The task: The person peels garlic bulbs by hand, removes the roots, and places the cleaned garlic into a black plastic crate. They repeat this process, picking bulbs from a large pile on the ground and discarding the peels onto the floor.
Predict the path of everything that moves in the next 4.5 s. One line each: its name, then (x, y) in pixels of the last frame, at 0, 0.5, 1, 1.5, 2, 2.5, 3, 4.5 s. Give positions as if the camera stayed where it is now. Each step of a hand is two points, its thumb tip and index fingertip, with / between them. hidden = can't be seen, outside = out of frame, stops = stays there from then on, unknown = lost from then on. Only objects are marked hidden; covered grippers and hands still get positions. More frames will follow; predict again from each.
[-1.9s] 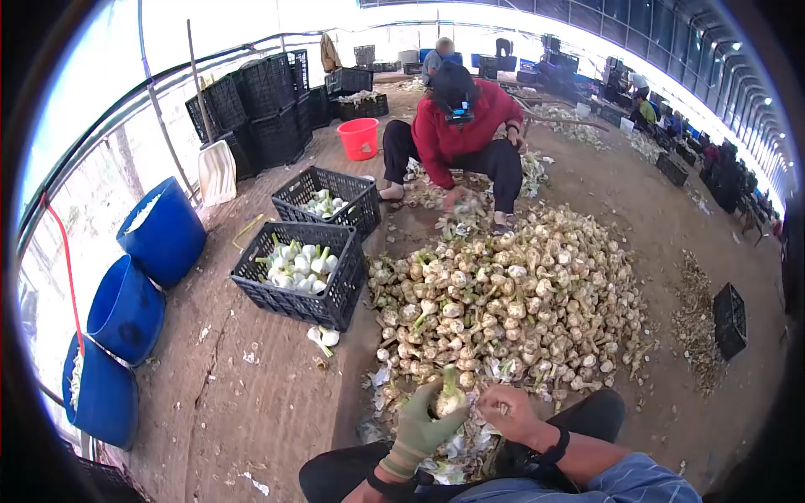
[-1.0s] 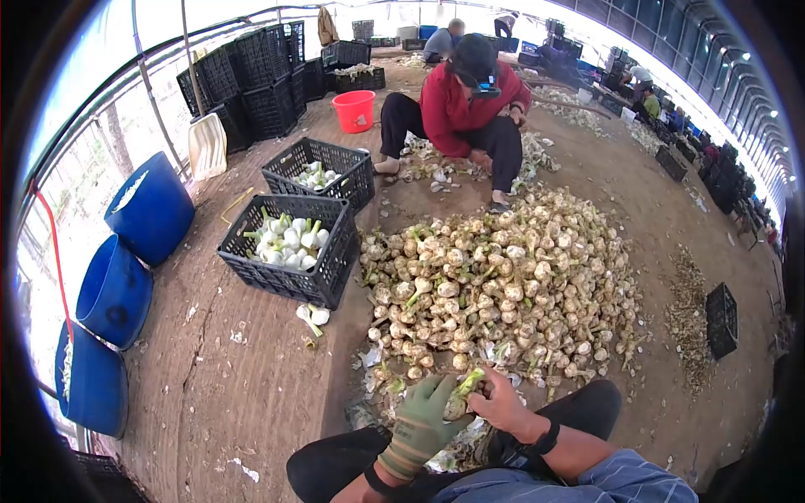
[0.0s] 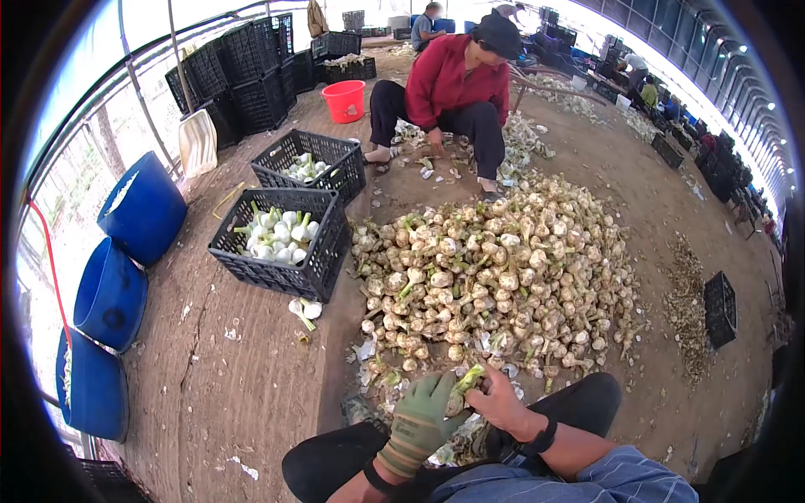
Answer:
garlic bulb with green stalk: (457, 399) (459, 402) (463, 403) (467, 397) (465, 397) (467, 401) (465, 394) (422, 396)
left hand: (470, 412)/(453, 372) (474, 420)/(460, 380) (474, 420)/(467, 386) (479, 410)/(466, 377) (480, 410)/(468, 378) (483, 415)/(473, 382) (478, 409)/(466, 375) (403, 376)/(433, 368)
right hand: (465, 392)/(461, 376) (473, 395)/(467, 378) (476, 390)/(471, 377) (477, 394)/(474, 377) (478, 393)/(471, 376) (479, 397)/(471, 376) (481, 389)/(476, 377) (515, 351)/(502, 344)

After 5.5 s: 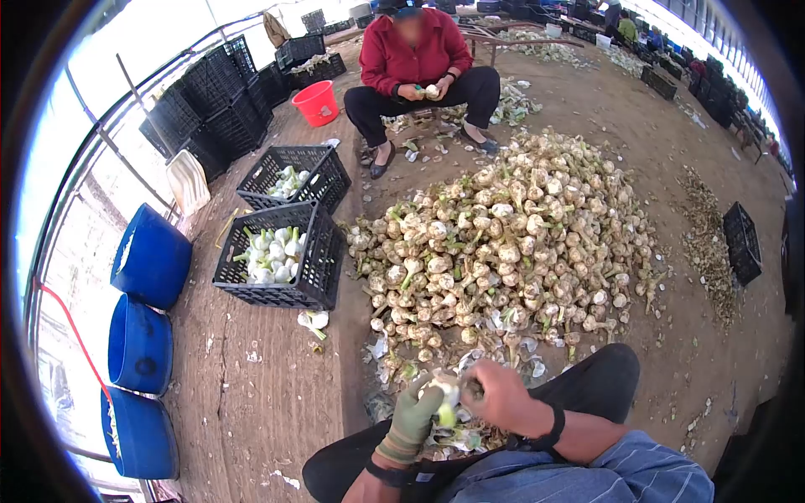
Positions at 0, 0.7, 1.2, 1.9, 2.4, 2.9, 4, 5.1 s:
garlic bulb with green stalk: (441, 394) (441, 400) (446, 377) (432, 403) (427, 400) (391, 388) (439, 365) hidden
left hand: (436, 387)/(446, 374) (444, 388)/(446, 384) (435, 378)/(443, 360) (415, 399)/(443, 372) (412, 389)/(432, 367) (360, 369)/(394, 359) (416, 381)/(409, 368) (333, 346)/(336, 336)
right hand: (465, 389)/(470, 377) (464, 412)/(459, 395) (473, 381)/(474, 374) (490, 385)/(483, 381) (455, 405)/(448, 382) (462, 400)/(451, 391) (436, 379)/(436, 355) (502, 242)/(512, 232)

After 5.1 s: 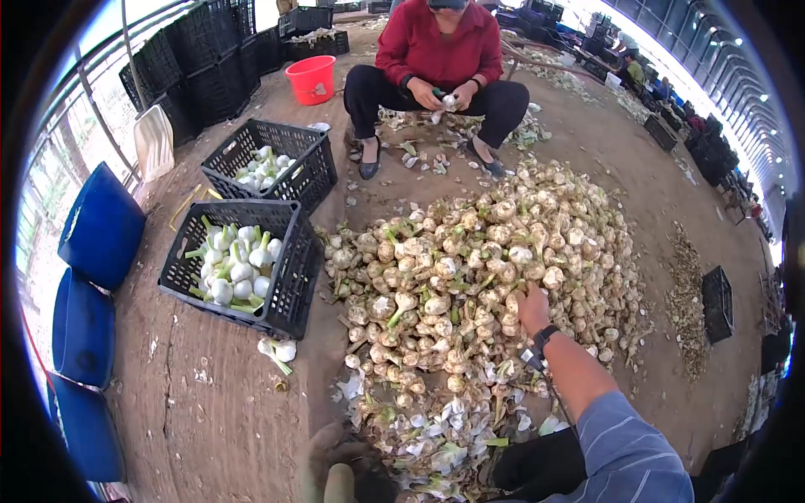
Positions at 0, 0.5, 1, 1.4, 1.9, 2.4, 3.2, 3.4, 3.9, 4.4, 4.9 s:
garlic bulb with long stalk: (516, 302) (475, 464) (489, 502) outside (476, 497) (474, 496) (468, 500) outside (480, 499) outside outside
left hand: (343, 461)/(339, 435) (481, 480)/(464, 444) outside/(477, 497) outside/(475, 488) outside/(470, 478) outside/(474, 472) outside/(479, 486) outside/(485, 485) (470, 500)/(479, 476) outside/(478, 478) outside/(482, 491)
right hand: (517, 293)/(528, 282) (503, 455)/(488, 444) (503, 494)/(492, 477) (517, 502)/(493, 488) (496, 495)/(487, 478) outside/(499, 480) (546, 462)/(546, 462) (564, 444)/(566, 426) outside (508, 502)/(509, 488) (561, 426)/(549, 428)

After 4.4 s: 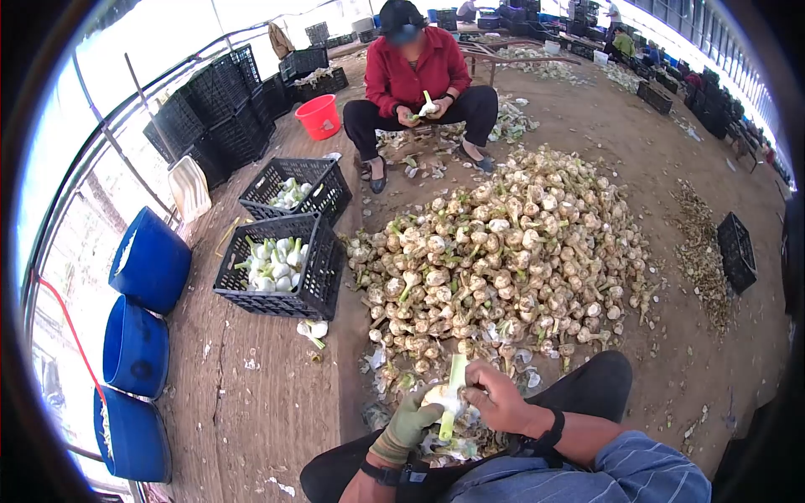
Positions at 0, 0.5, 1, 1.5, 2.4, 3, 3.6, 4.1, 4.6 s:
garlic bulb with long stalk: (441, 402) (436, 416) (437, 391) (426, 388) (440, 397) (434, 400) (437, 398) (434, 395) (420, 398)
left hand: (440, 409)/(450, 388) (433, 421)/(450, 396) (433, 402)/(433, 374) (428, 394)/(431, 374) (445, 390)/(446, 382) (422, 381)/(429, 380) (440, 391)/(435, 381) (434, 389)/(446, 384) (405, 377)/(429, 373)
right hand: (463, 395)/(465, 383) (505, 329)/(496, 332) (462, 399)/(466, 384) (477, 382)/(474, 372) (458, 397)/(456, 377) (450, 415)/(451, 402) (452, 415)/(453, 404) (494, 382)/(491, 379) (484, 379)/(479, 365)

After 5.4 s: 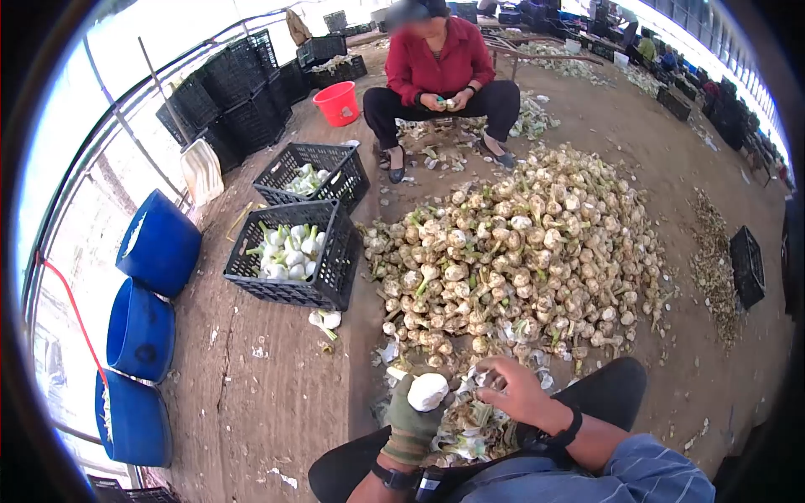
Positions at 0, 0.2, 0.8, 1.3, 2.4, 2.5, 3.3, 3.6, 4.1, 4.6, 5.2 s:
white garlic bulb with brown root: hidden hidden hidden hidden hidden hidden (306, 246) (289, 245) (344, 317) (416, 387) (410, 398)
left hand: (436, 385)/(437, 373) (453, 396)/(442, 380) (432, 386)/(421, 371) (431, 387)/(427, 375) (389, 384)/(394, 372) (389, 390)/(397, 379) (289, 349)/(289, 343) (299, 340)/(296, 329) (354, 325)/(333, 305) (427, 399)/(413, 359) (425, 412)/(414, 374)
right hand: (479, 392)/(480, 371) (456, 402)/(456, 384) (470, 420)/(460, 417) (447, 436)/(446, 433) (415, 347)/(426, 345) (438, 334)/(446, 329) (311, 235)/(311, 236) (299, 227)/(307, 234) (369, 323)/(364, 310) (434, 375)/(425, 364) (439, 397)/(425, 390)

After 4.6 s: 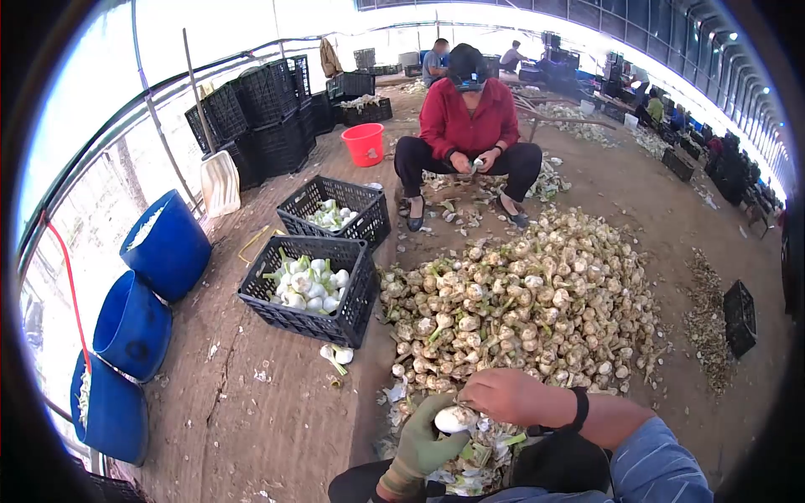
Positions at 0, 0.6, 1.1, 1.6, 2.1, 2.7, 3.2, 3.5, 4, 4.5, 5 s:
white garlic bulb with brown root: (455, 419) (449, 428) (473, 424) (483, 424) (486, 426) (487, 426) hidden hidden hidden hidden hidden
unpeeled garlic bulb: hidden hidden hidden hidden hidden hidden hidden hidden (497, 336) (484, 377) (494, 404)
left hand: (463, 430)/(452, 395) (460, 442)/(452, 409) (478, 442)/(474, 407) (484, 442)/(485, 405) (486, 442)/(489, 408) (499, 438)/(490, 406) (370, 334)/(383, 338) (396, 347)/(395, 336) (423, 356)/(408, 340) (492, 389)/(473, 365) (507, 421)/(489, 388)
right hand: (473, 408)/(467, 398) (477, 427)/(466, 421) (492, 402)/(491, 392) (512, 425)/(507, 413) (510, 409)/(512, 400) (505, 412)/(504, 410) (501, 406)/(502, 397) (490, 412)/(487, 404) (501, 348)/(493, 333) (494, 367)/(489, 362) (517, 402)/(511, 393)

